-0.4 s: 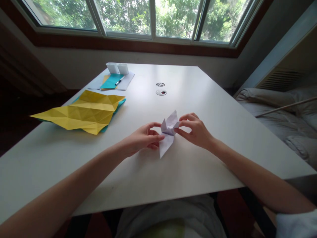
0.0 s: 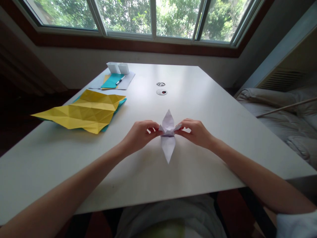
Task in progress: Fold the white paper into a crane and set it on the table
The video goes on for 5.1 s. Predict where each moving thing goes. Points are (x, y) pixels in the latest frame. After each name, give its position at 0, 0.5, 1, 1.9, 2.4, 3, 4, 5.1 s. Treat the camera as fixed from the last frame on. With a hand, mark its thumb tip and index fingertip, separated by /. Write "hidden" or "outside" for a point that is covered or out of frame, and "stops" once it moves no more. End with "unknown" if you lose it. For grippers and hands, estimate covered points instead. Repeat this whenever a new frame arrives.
white paper crane: (168, 132) (168, 132) (170, 134) (168, 135) (167, 131) (167, 140) (169, 128) (166, 120)
left hand: (164, 133)/(162, 134) (163, 132)/(162, 132) (168, 137)/(167, 133) (166, 133)/(163, 135) (160, 133)/(157, 134) (164, 131)/(162, 127) (157, 125)/(157, 124) (161, 134)/(160, 133)
right hand: (175, 132)/(175, 133) (176, 132)/(177, 132) (173, 136)/(171, 132) (173, 133)/(174, 134) (176, 132)/(176, 131) (174, 134)/(170, 135) (184, 127)/(183, 131) (187, 114)/(187, 109)

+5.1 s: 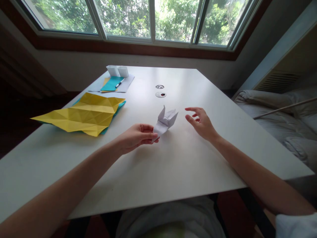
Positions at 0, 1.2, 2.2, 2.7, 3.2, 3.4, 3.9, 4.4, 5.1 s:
white paper crane: (164, 122) (171, 130) (171, 134) (169, 130) (166, 135) (165, 139) (163, 143) (158, 143) (159, 142)
left hand: (160, 136)/(159, 135) (164, 133)/(163, 131) (160, 127)/(158, 126) (160, 136)/(159, 136) (157, 127)/(159, 124) (163, 137)/(164, 134) (165, 141)/(166, 139) (167, 140)/(165, 139) (168, 136)/(166, 136)
right hand: (185, 117)/(185, 111) (177, 128)/(177, 127) (182, 124)/(177, 115) (178, 131)/(174, 127) (177, 135)/(175, 133) (178, 134)/(176, 134) (176, 135)/(175, 137) (172, 138)/(169, 140) (172, 135)/(169, 136)

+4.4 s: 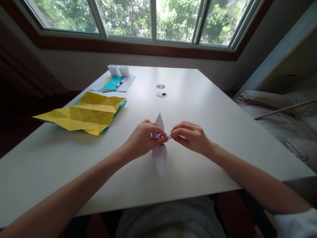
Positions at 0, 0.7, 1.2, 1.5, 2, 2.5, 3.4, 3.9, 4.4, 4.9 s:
left hand: (168, 139)/(167, 139) (170, 136)/(167, 136) (168, 135)/(167, 132) (170, 136)/(169, 133) stops

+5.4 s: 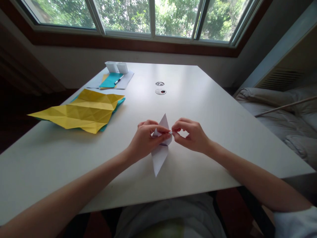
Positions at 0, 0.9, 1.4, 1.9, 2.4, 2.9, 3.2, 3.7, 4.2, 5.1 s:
white paper crane: (162, 143) (162, 144) (161, 143) (161, 141) (162, 137) (160, 129) (166, 126) (171, 127) (173, 138) (174, 141)
left hand: (170, 135)/(170, 133) (169, 133)/(169, 133) (170, 134)/(168, 133) (169, 132)/(167, 131) (158, 119)/(152, 110) (151, 118)/(145, 110) (150, 123)/(148, 115) (155, 127)/(153, 125) (165, 132)/(166, 129) (170, 132)/(170, 135)
right hand: (176, 133)/(174, 135) (174, 133)/(174, 135) (173, 133)/(174, 135) (175, 131)/(174, 132) (176, 127)/(172, 127) (174, 139)/(179, 142) (180, 125)/(180, 130) (183, 122)/(184, 126) (178, 122)/(177, 125) (173, 131)/(172, 131)

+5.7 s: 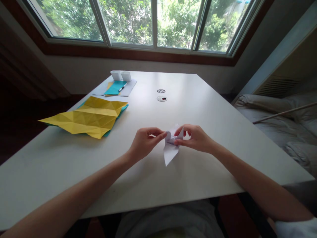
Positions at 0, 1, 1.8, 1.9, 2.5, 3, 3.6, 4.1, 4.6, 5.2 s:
white paper crane: (172, 143) (215, 103) (217, 103) (216, 104) (222, 101) stops
creased yellow paper sheet: (90, 118) (90, 118) (90, 118) (90, 118) (90, 118) (87, 115) (82, 110) (150, 127) (165, 139) (165, 141)
left hand: (168, 135)/(167, 137) (158, 131)/(158, 132) (156, 131)/(157, 131) (156, 131)/(157, 131) (140, 123)/(139, 124) (116, 119)/(104, 113) (100, 109)/(97, 112) (157, 144)/(157, 141) (170, 157)/(170, 135) (165, 144)/(161, 126)
right hand: (175, 142)/(177, 137) (216, 100)/(218, 102) (218, 101)/(220, 102) (217, 101)/(221, 101) (205, 107)/(205, 106) (183, 131)/(181, 131) (185, 128)/(182, 129) (190, 121)/(189, 121) (182, 134)/(176, 130) (182, 159)/(174, 131)

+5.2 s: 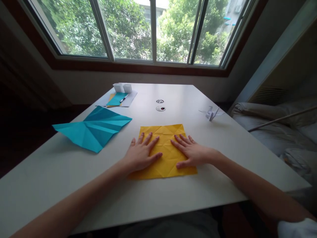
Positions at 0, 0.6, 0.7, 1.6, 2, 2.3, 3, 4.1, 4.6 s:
creased yellow paper sheet: (162, 150) (162, 152) (161, 152) (164, 144) (163, 145) (162, 143) (163, 149) (158, 151) (162, 141)
left hand: (162, 154)/(159, 137) (138, 165)/(145, 137) (137, 163)/(144, 137) (146, 139)/(144, 138) (147, 141)/(147, 137) (146, 139)/(147, 137) (143, 144)/(142, 145) (143, 143)/(149, 138) (137, 136)/(140, 119)
right hand: (178, 168)/(171, 140) (191, 172)/(178, 137) (190, 167)/(179, 136) (184, 138)/(184, 137) (184, 137)/(182, 136) (183, 139)/(181, 137) (184, 142)/(183, 144) (183, 142)/(178, 138) (184, 131)/(185, 134)

